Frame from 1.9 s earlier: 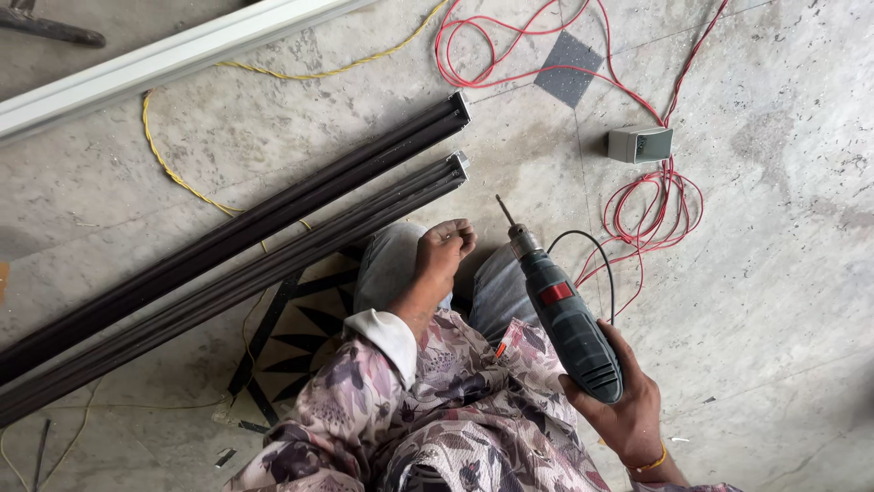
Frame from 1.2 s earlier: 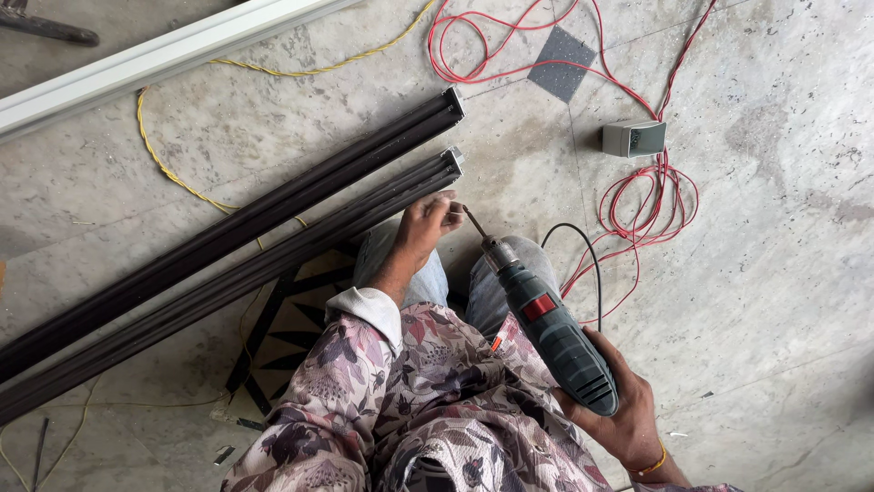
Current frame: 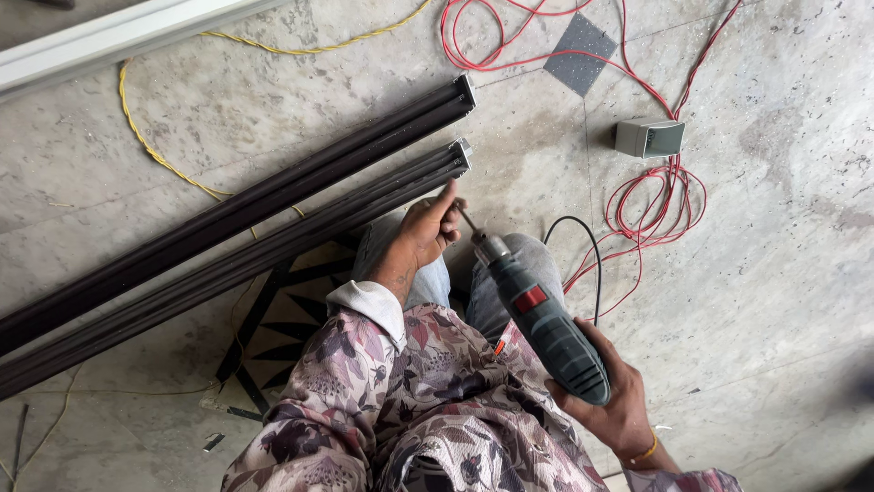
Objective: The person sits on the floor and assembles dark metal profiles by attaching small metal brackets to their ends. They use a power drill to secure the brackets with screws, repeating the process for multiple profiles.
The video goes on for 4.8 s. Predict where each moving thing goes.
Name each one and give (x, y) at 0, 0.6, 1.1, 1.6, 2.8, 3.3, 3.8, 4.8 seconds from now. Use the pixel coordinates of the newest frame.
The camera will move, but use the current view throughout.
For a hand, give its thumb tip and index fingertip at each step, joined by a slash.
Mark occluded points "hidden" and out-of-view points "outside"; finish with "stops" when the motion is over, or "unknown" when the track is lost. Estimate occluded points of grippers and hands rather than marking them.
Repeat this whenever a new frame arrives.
grey corded power drill: (541, 320) (549, 266) (531, 236) (524, 223) (500, 201) (502, 200) (495, 196) (562, 309)
left hand: (448, 185)/(458, 209) (436, 202)/(417, 160) (439, 200)/(433, 157) (445, 200)/(438, 160) (450, 181)/(450, 166) (452, 182)/(451, 170) (452, 183)/(451, 170) (440, 189)/(445, 194)
right hand: (551, 389)/(580, 321) (555, 330)/(587, 268) (543, 296)/(565, 229) (536, 281)/(554, 212) (526, 255)/(514, 177) (534, 258)/(514, 174) (528, 240)/(494, 177) (567, 379)/(594, 312)

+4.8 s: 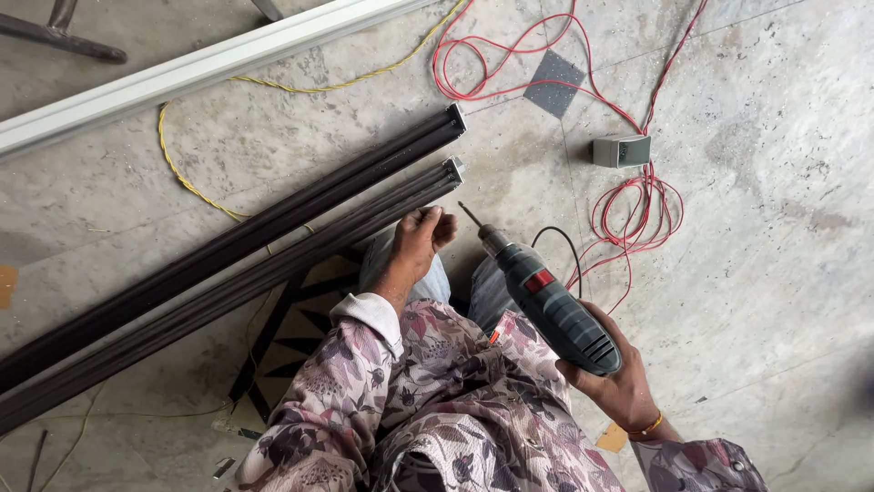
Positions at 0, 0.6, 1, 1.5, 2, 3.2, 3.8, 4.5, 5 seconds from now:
grey corded power drill: (550, 303) (543, 318) (551, 287) (582, 269) (554, 228) (533, 197) (521, 178) (504, 173) (489, 155)
long dark metal profile: (232, 246) (232, 246) (232, 246) (255, 241) (272, 235) (284, 231) (284, 229) (278, 240) (273, 234)
left hand: (437, 207)/(441, 211) (441, 206)/(441, 221) (440, 181)/(451, 193) (442, 166)/(465, 122) (445, 171)/(461, 125) (455, 167)/(469, 132) (456, 167)/(471, 131) (458, 172)/(464, 136) (460, 169)/(464, 125)
right hand: (559, 365)/(580, 305) (556, 384)/(572, 317) (557, 350)/(579, 293) (582, 323)/(612, 274) (559, 284)/(586, 229) (543, 249)/(566, 191) (528, 227)/(547, 169) (530, 229)/(529, 157) (516, 206)/(509, 139)

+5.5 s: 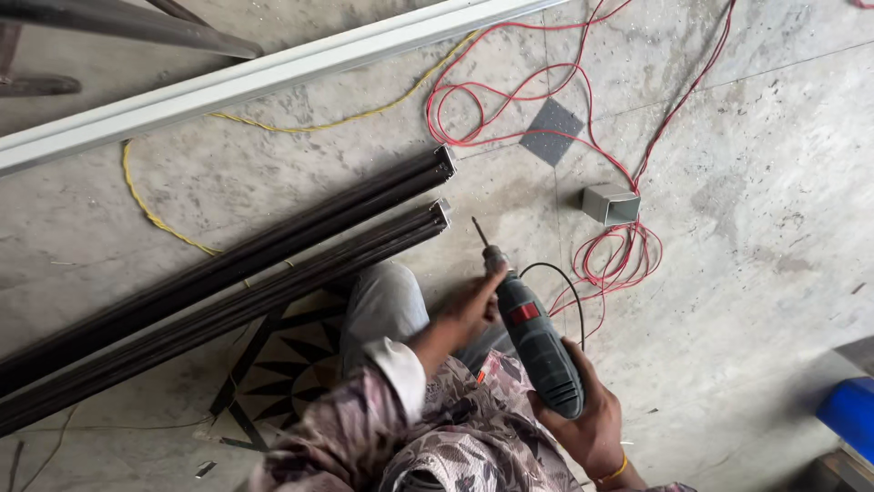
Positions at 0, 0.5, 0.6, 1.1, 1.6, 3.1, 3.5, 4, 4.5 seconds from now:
grey corded power drill: (534, 336) (520, 358) (530, 358) (518, 398) (516, 401) (571, 369) (569, 353) (551, 302) (563, 311)
long dark metal profile: (227, 269) (227, 269) (227, 269) (227, 269) (227, 269) (227, 269) (216, 278) (255, 281) (260, 276)
small silver metal bracket: hidden hidden hidden hidden hidden (532, 142) (554, 147) stops
left hand: (494, 261)/(502, 286) (469, 258)/(479, 276) (445, 248)/(447, 262) (437, 242)/(443, 234) (436, 247)/(448, 241) (498, 144)/(503, 103) (391, 205)/(382, 164) (423, 205)/(411, 180) (441, 203)/(427, 177)
right hand: (533, 398)/(569, 339) (519, 411)/(552, 357) (524, 410)/(561, 359) (519, 450)/(550, 394) (516, 453)/(546, 394) (559, 420)/(592, 379) (559, 406)/(591, 363) (558, 363)/(587, 305) (564, 371)/(594, 315)

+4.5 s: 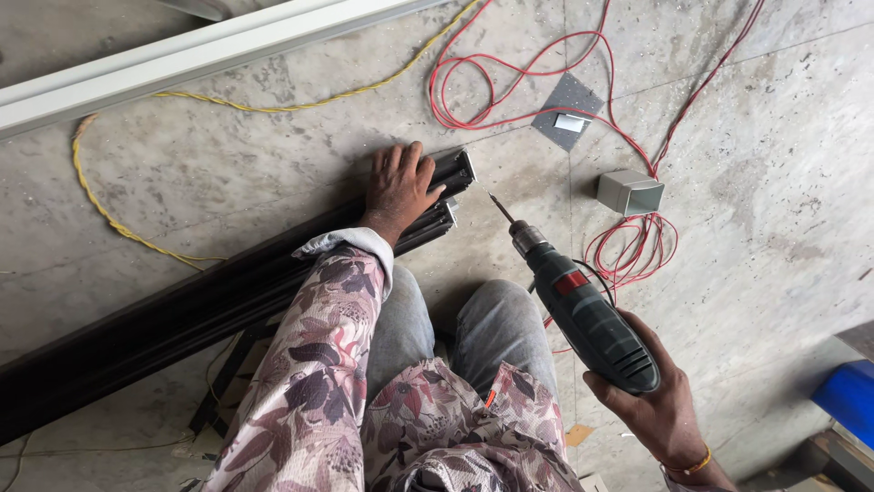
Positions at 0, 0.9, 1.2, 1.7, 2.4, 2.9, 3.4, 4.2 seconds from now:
grey corded power drill: (587, 312) (577, 316) (548, 270) (555, 273) stops
long dark metal profile: (238, 276) (255, 283) (260, 286) (250, 271) (240, 273) stops
small silver metal bracket: (569, 123) (569, 123) (569, 123) (569, 123) (484, 153) (469, 163) stops
left hand: (441, 189)/(426, 160) (504, 135)/(506, 121) (418, 201)/(397, 155) (404, 214)/(388, 170) (406, 202)/(392, 170) (405, 202)/(391, 174) (404, 205)/(389, 177) (411, 204)/(383, 173)
right hand: (588, 377)/(619, 313) (610, 343)/(574, 327) (574, 290)/(540, 280) (580, 238)/(587, 230) (486, 160)/(490, 145) (468, 173)/(464, 162) (464, 175)/(459, 165) (500, 202)/(508, 196)

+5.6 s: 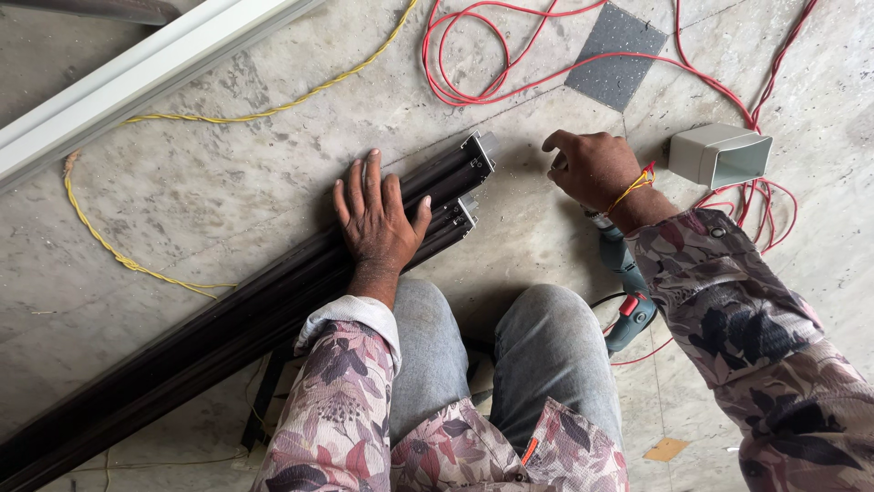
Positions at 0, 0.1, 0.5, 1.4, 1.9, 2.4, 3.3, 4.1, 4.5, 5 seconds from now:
grey corded power drill: (621, 262) (621, 262) (621, 262) (624, 251) (713, 301) (761, 243) (642, 197) (612, 185) (579, 172) (560, 142)
left hand: (423, 199)/(391, 179) (424, 199)/(392, 180) (423, 198)/(390, 181) (414, 191)/(382, 173) (415, 187)/(384, 168) (445, 193)/(396, 164) (461, 185)/(425, 162) (464, 186)/(428, 162) (467, 188)/(430, 166) (466, 191)/(430, 171)
right hand: (556, 172)/(549, 150) (557, 171)/(548, 151) (559, 174)/(552, 147) (666, 275)/(621, 273) (757, 312)/(692, 282) (802, 318)/(782, 272) (707, 277)/(727, 162) (678, 261)/(683, 138) (645, 242)/(629, 129) (639, 210)/(615, 93)

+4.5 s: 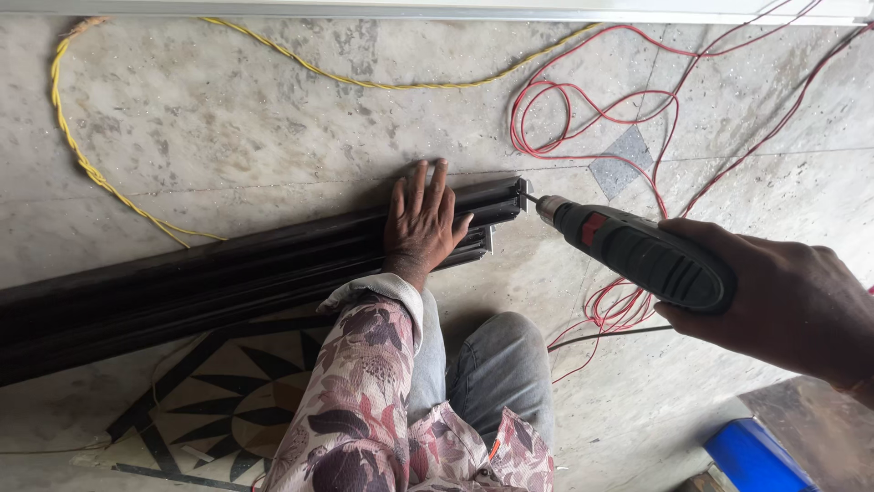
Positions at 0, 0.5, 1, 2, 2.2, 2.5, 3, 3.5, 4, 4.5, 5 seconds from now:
grey corded power drill: (639, 251) (636, 226) (639, 223) (639, 220) (629, 221) (627, 230) (657, 353) (544, 354) (513, 338) (553, 350) (553, 350)
small silver metal bracket: (529, 189) (529, 189) (529, 189) (529, 189) (529, 189) (529, 189) (529, 189) (525, 178) (522, 169) (353, 108) (351, 108)
grey square screw box: (649, 253) (649, 253) (649, 253) (649, 253) (649, 253) (649, 253) (649, 253) (649, 253) (649, 253) (649, 253) (596, 303)
left hand: (470, 217)/(442, 186) (471, 220)/(443, 191) (471, 222)/(442, 195) (470, 224)/(441, 198) (469, 223)/(441, 198) (471, 222)/(444, 198) (449, 213)/(428, 181) (483, 175)/(480, 168) (513, 161)/(516, 148) (350, 110)/(349, 64) (262, 287)/(264, 249)
right hand: (662, 310)/(666, 233) (671, 289)/(664, 206) (674, 287)/(666, 205) (679, 284)/(665, 203) (675, 281)/(657, 203) (663, 285)/(648, 204) (677, 392)/(644, 353) (561, 373)/(529, 353) (527, 357)/(507, 350) (595, 303)/(629, 297) (569, 318)/(599, 285)

